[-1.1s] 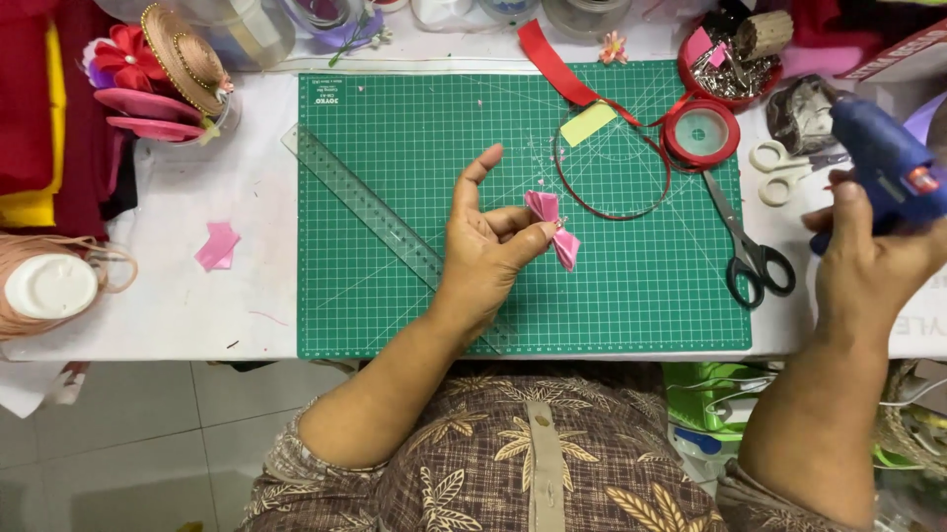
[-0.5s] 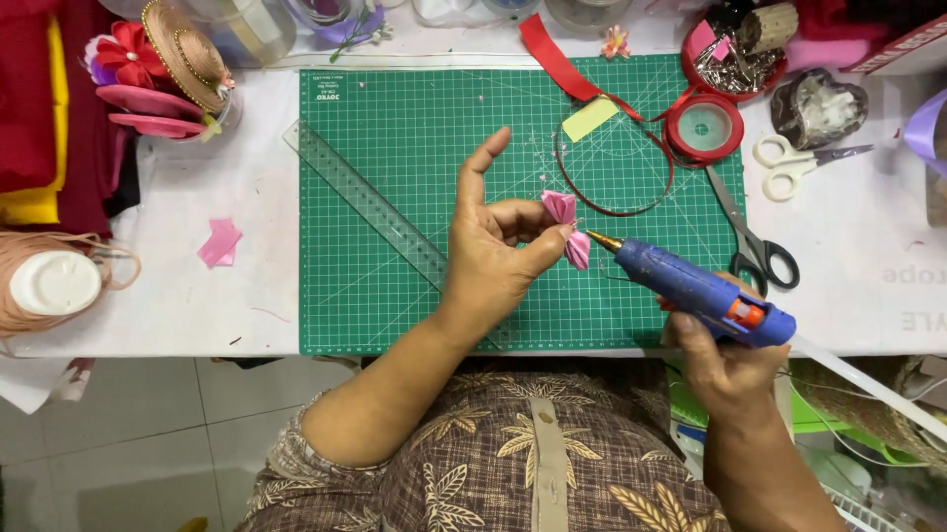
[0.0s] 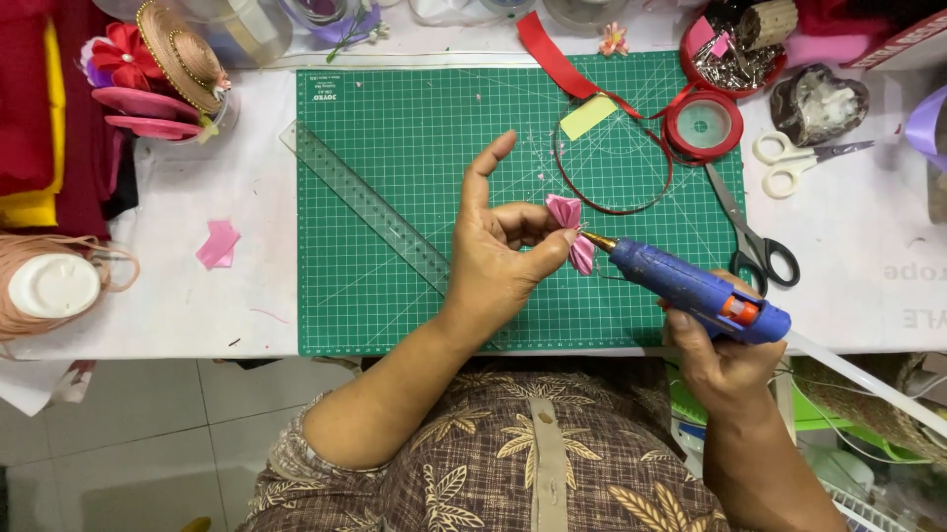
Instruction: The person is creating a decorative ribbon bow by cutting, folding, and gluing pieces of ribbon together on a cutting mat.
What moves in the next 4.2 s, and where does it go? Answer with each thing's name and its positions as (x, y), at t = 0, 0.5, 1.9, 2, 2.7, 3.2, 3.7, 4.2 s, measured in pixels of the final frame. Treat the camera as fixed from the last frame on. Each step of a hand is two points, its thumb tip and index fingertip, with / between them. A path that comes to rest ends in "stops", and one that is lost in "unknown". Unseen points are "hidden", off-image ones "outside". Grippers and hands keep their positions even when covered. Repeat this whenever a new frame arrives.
pink ribbon bow: (573, 232) (574, 232) (576, 235) (577, 235) (576, 235) (577, 236) (539, 215) (416, 172)
blue hot glue gun: (692, 291) (692, 291) (693, 291) (693, 291) (694, 293) (695, 292) (874, 201) (879, 140)
left hand: (573, 232)/(512, 137) (574, 232)/(512, 136) (576, 236)/(517, 139) (577, 234)/(517, 138) (575, 235)/(518, 139) (577, 235)/(517, 139) (537, 216)/(474, 126) (414, 174)/(334, 111)
right hand: (672, 311)/(686, 288) (672, 310)/(685, 290) (679, 311)/(704, 287) (680, 311)/(703, 289) (678, 312)/(703, 286) (679, 313)/(706, 284) (839, 216)/(866, 176) (850, 163)/(842, 178)

